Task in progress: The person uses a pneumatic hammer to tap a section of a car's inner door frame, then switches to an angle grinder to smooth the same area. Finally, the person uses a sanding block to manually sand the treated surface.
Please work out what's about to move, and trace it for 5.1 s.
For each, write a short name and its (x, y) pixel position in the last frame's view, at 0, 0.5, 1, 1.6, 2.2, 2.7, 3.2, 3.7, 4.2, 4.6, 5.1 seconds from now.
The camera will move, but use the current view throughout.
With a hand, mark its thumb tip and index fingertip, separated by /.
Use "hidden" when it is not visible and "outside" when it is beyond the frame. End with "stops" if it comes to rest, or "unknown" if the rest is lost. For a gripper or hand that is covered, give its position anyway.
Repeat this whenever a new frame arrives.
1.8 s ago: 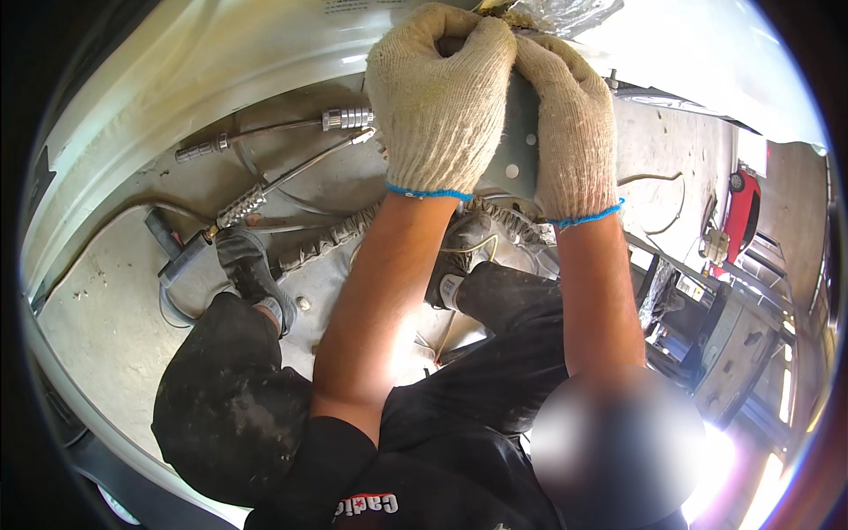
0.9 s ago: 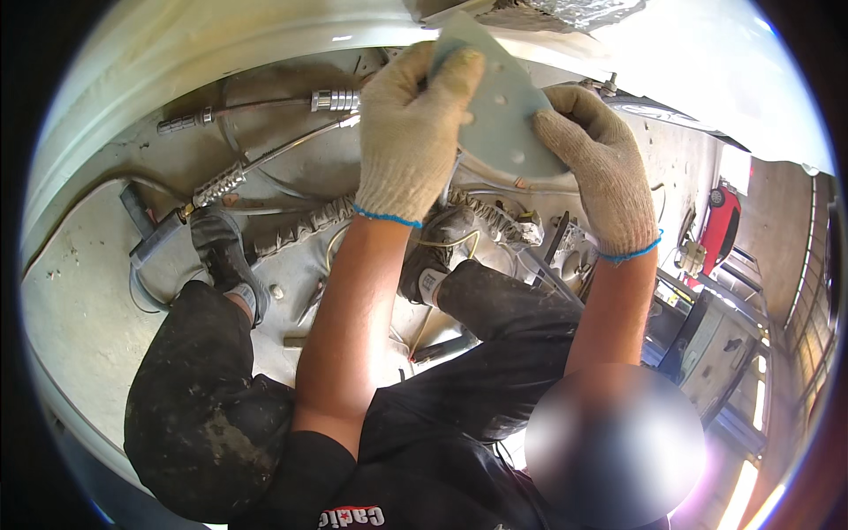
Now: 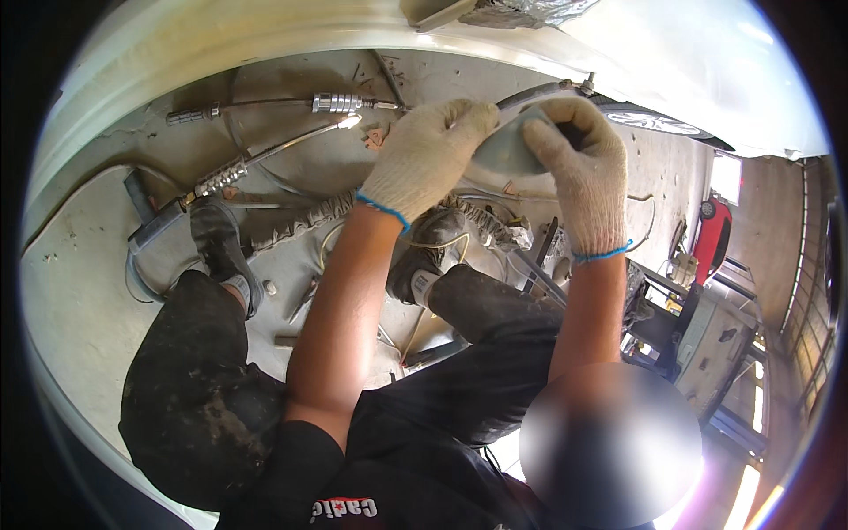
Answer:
folded gray-green sanding disc: (510, 146) (519, 150) (509, 154) (507, 110) (503, 76) (502, 79) (482, 73) (482, 68) (483, 66) (480, 65) (476, 60)
left hand: (490, 110)/(486, 117) (517, 146)/(511, 138) (498, 133)/(497, 134) (498, 84)/(490, 89) (476, 39)/(481, 52) (497, 43)/(491, 42) (478, 10)/(480, 17) (482, 12)/(476, 17) (487, 18)/(477, 22) (486, 17)/(472, 23) (485, 18)/(477, 13)
right hand: (528, 125)/(532, 118) (529, 110)/(522, 109) (512, 109)/(508, 117) (521, 92)/(524, 86) (526, 63)/(522, 60) (513, 60)/(504, 61) (491, 39)/(480, 48) (504, 27)/(482, 34) (507, 18)/(484, 26) (512, 19)/(482, 28) (514, 26)/(482, 34)

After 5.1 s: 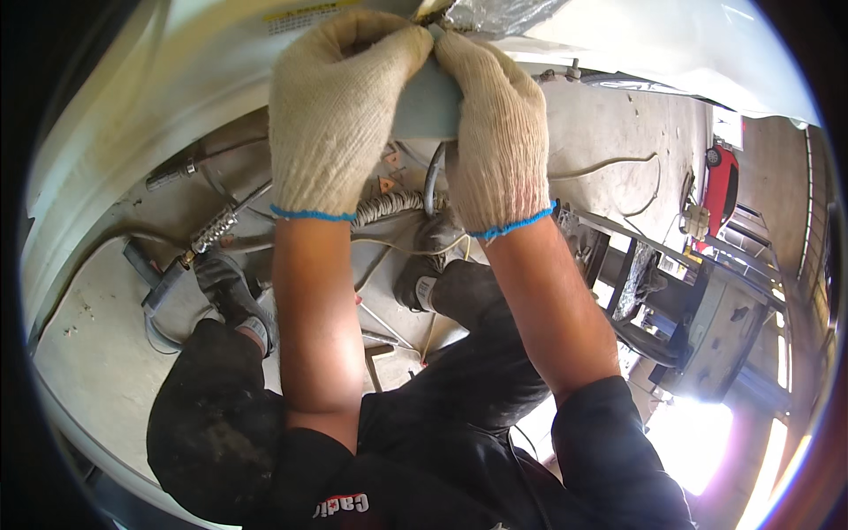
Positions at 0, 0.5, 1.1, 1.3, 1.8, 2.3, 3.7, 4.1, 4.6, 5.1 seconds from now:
folded gray-green sanding disc: (428, 95) (427, 95) (438, 102) (433, 94) (450, 117) (459, 143) (450, 94) (427, 86) (427, 100) (481, 124)
left hand: (429, 42)/(420, 34) (427, 37)/(418, 31) (430, 41)/(420, 35) (420, 36)/(412, 31) (438, 60)/(432, 52) (446, 98)/(440, 100) (424, 33)/(411, 38) (410, 11)/(397, 23) (404, 39)/(394, 35) (476, 67)/(452, 69)
right hand: (465, 47)/(431, 59) (452, 37)/(422, 45) (466, 48)/(436, 52) (455, 43)/(428, 45) (435, 93)/(435, 71) (476, 69)/(461, 85) (433, 93)/(447, 35) (406, 77)/(432, 29) (455, 44)/(435, 42) (449, 84)/(456, 61)

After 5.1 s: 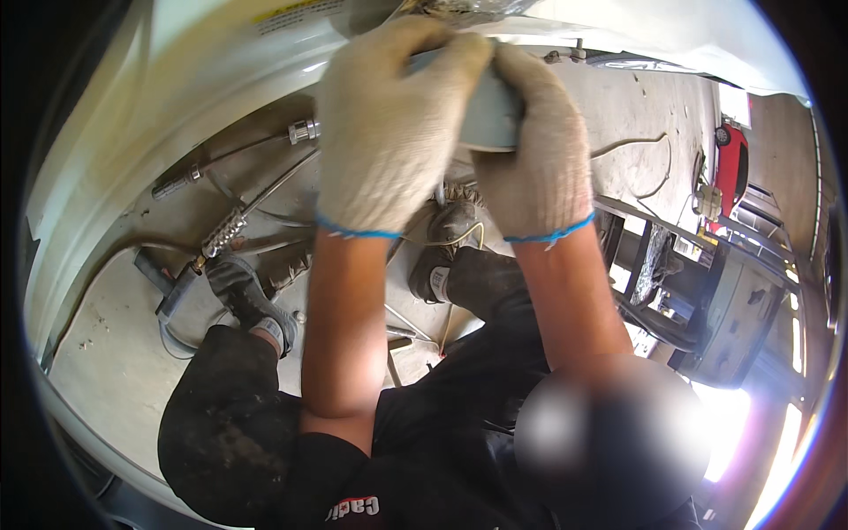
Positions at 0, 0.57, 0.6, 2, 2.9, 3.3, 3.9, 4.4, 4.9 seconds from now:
folded gray-green sanding disc: (485, 106) (424, 71) (437, 73) (487, 187) (499, 173) (493, 165) (479, 168) (480, 199) (475, 118)
left hand: (475, 47)/(451, 52) (410, 11)/(395, 10) (424, 10)/(407, 12) (442, 111)/(416, 68) (482, 206)/(484, 139) (481, 159)/(478, 155) (471, 167)/(458, 154) (484, 159)/(475, 149) (445, 80)/(441, 73)
right hand: (447, 67)/(454, 44) (447, 52)/(451, 31) (451, 57)/(458, 32) (514, 138)/(508, 132) (529, 99)/(520, 124) (536, 94)/(516, 84) (501, 118)/(486, 89) (499, 116)/(489, 106) (487, 114)/(488, 81)

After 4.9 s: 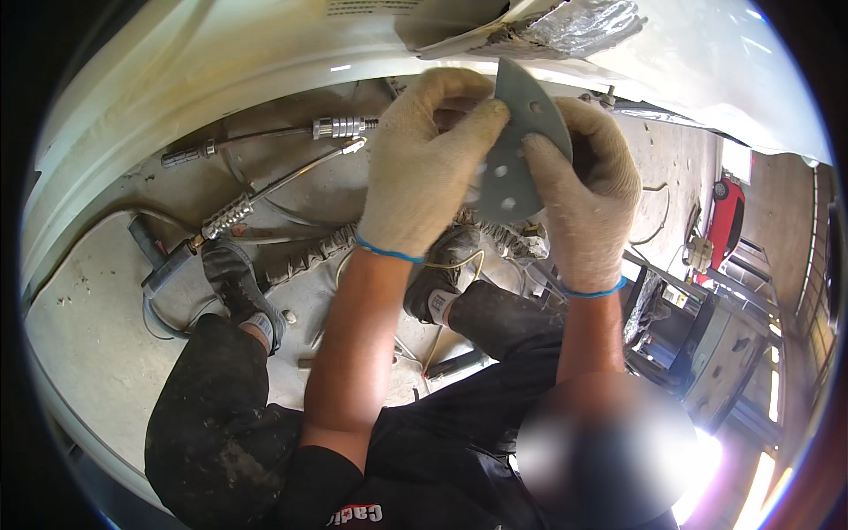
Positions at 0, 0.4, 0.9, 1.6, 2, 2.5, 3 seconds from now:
folded gray-green sanding disc: (518, 143) (505, 142) (514, 145) (513, 153) (511, 153) (499, 147) (512, 153)
left hand: (497, 101)/(491, 95) (509, 90)/(495, 83) (515, 65)/(501, 56) (511, 54)/(500, 56) (512, 50)/(501, 54) (506, 54)/(486, 48) (511, 51)/(498, 46)
right hand: (532, 141)/(538, 111) (519, 127)/(541, 86) (530, 94)/(516, 96) (531, 72)/(509, 85) (530, 71)/(506, 89) (514, 68)/(496, 97) (530, 73)/(505, 83)

